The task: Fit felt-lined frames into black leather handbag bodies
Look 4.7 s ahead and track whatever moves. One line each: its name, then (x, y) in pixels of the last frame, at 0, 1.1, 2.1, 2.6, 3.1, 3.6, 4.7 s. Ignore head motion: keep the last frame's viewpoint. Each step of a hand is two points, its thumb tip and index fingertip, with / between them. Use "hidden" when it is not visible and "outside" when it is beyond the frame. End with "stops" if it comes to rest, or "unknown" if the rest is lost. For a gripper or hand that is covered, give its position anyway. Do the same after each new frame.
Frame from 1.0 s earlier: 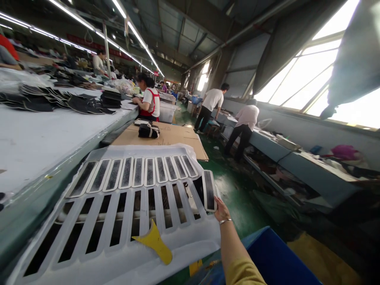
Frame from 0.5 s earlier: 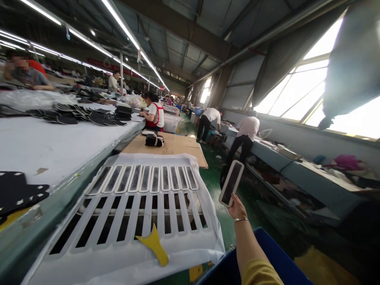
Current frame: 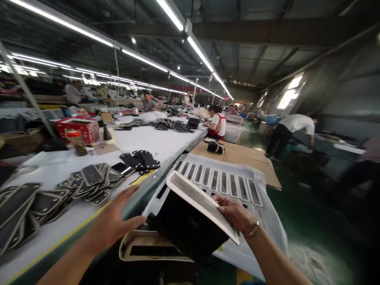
felt-lined frame with black lining: (201, 207) (158, 210) (157, 234) (154, 246) (148, 246) (150, 243) (146, 249)
black leather handbag body: (156, 252) (156, 252) (150, 276) (144, 281) (144, 279) (143, 277) (139, 274)
left hand: (136, 217)/(136, 193) (139, 229)/(142, 219) (134, 264)/(133, 251) (116, 280)/(123, 275) stops
right hand: (222, 208)/(217, 203) (172, 212)/(171, 188) (176, 234)/(162, 219) (171, 250)/(154, 233) (166, 265)/(149, 238) (168, 253)/(152, 243) (167, 264)/(149, 247)

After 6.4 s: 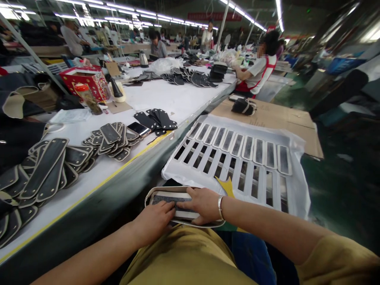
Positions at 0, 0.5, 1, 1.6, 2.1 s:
black leather handbag body: (183, 222) (185, 221) (180, 216) stops
left hand: (168, 224)/(176, 212) (166, 219)/(175, 216) (202, 230)/(199, 232) (205, 237)/(205, 234) (204, 240)/(204, 235)
right hand: (193, 225)/(177, 204) (210, 203)/(191, 181) (211, 200)/(190, 182) (211, 199)/(200, 179) (211, 200)/(216, 192)

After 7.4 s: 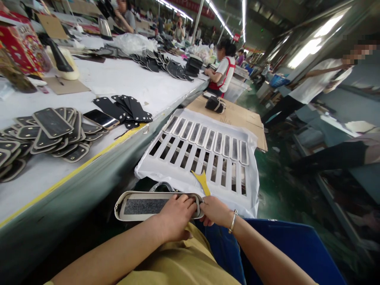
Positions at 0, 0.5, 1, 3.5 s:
felt-lined frame with black lining: (157, 207) (160, 205) (157, 207) (170, 205)
black leather handbag body: (159, 218) (158, 215) (157, 217) (167, 219)
left hand: (193, 239)/(197, 208) (193, 234)/(193, 208) (193, 242)/(199, 208) (127, 201)/(120, 217)

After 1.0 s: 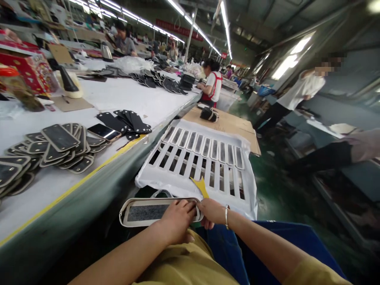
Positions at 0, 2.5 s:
felt-lined frame with black lining: (159, 212) (172, 209)
black leather handbag body: (159, 222) (169, 223)
left hand: (195, 244)/(199, 210) (131, 206)/(124, 222)

